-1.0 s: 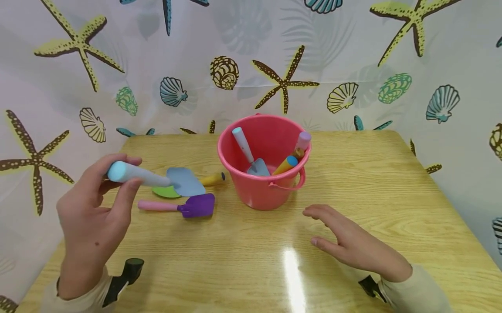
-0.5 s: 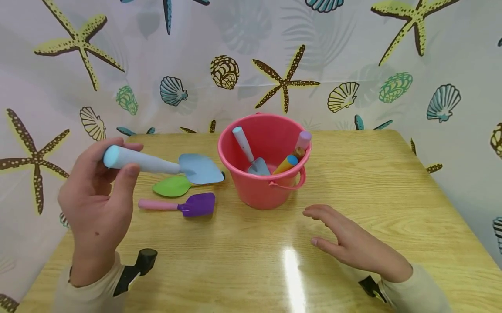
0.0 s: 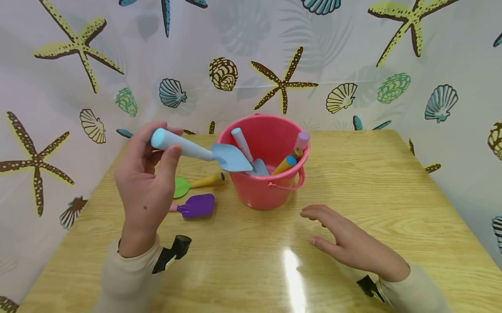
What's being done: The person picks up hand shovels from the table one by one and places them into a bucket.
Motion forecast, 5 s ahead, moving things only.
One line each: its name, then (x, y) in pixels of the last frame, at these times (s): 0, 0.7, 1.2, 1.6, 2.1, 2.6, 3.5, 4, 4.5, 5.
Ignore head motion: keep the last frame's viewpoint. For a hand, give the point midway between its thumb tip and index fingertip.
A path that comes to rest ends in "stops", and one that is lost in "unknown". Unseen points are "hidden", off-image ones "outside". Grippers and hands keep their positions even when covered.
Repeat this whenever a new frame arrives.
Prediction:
light blue toy shovel: (206, 154) (221, 160) (227, 163) (237, 164) (245, 165) (246, 166) (252, 168) stops
left hand: (180, 136) (204, 146) (216, 149) (227, 156) (241, 161) (243, 162) (228, 164) (210, 172) (194, 191) (187, 200)

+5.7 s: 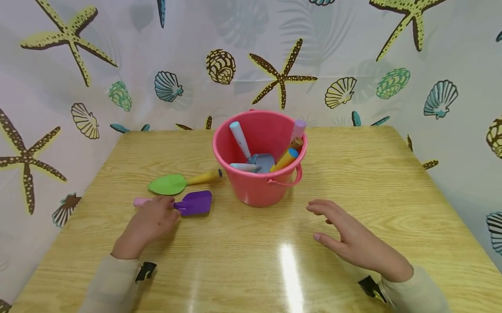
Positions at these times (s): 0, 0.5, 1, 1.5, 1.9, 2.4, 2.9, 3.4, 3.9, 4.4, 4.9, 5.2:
purple shovel with pink handle: (176, 205) (176, 205) (175, 204) (176, 204) (177, 203) (177, 204) (179, 205) (182, 202) (188, 199) (186, 198) (163, 173) (155, 160)
left hand: (183, 203) (168, 203) (156, 198) (154, 198) (154, 199) (155, 203) (158, 206) (164, 203) (170, 201) (165, 199) (142, 179) (132, 171)

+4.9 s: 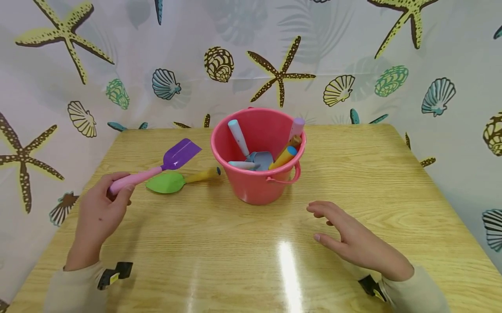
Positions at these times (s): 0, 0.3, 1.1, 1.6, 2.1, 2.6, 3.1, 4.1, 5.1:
purple shovel with pink handle: (158, 170) (150, 157) (176, 145) (192, 149) (203, 148) (212, 151) (218, 152) (218, 152) (235, 159)
left hand: (140, 178) (129, 169) (150, 156) (167, 150) (177, 146) (188, 146) (196, 144) (200, 138) (220, 147)

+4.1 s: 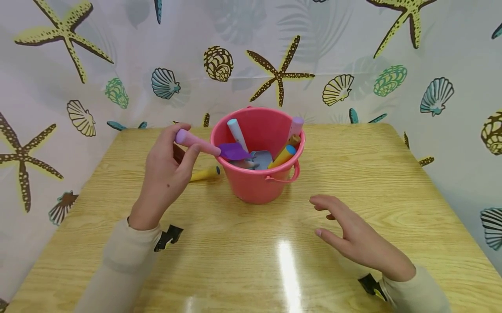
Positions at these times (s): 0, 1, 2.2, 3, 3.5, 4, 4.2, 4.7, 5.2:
purple shovel with pink handle: (217, 151) (234, 158) (238, 159) (238, 155) (253, 145) stops
left hand: (200, 137) (220, 146) (214, 153) (218, 151) (225, 159) (218, 161) (214, 163) (206, 167) (205, 169)

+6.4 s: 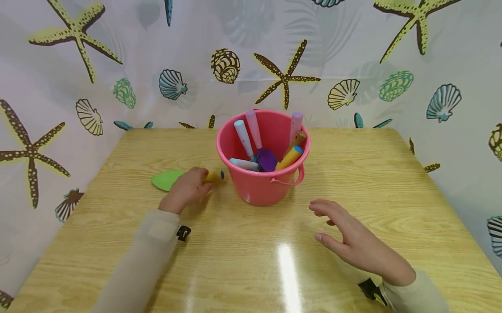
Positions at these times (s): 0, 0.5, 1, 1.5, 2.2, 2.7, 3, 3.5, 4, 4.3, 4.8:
green shovel with yellow handle: (177, 179) (177, 179) (180, 182) (184, 181) (168, 181) (160, 179) (149, 180) (187, 165) (183, 165) (177, 164) (155, 153)
left hand: (214, 177) (218, 175) (221, 178) (222, 181) (215, 176) (208, 172) (202, 172) (200, 162) (196, 162) (194, 161) (181, 150)

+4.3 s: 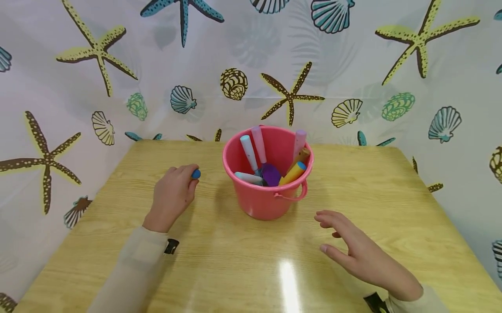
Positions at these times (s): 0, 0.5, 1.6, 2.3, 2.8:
green shovel with yellow handle: (195, 174) (181, 163) (220, 137) (250, 155) (251, 163)
left hand: (201, 172) (189, 161) (197, 135) (234, 149) (237, 156)

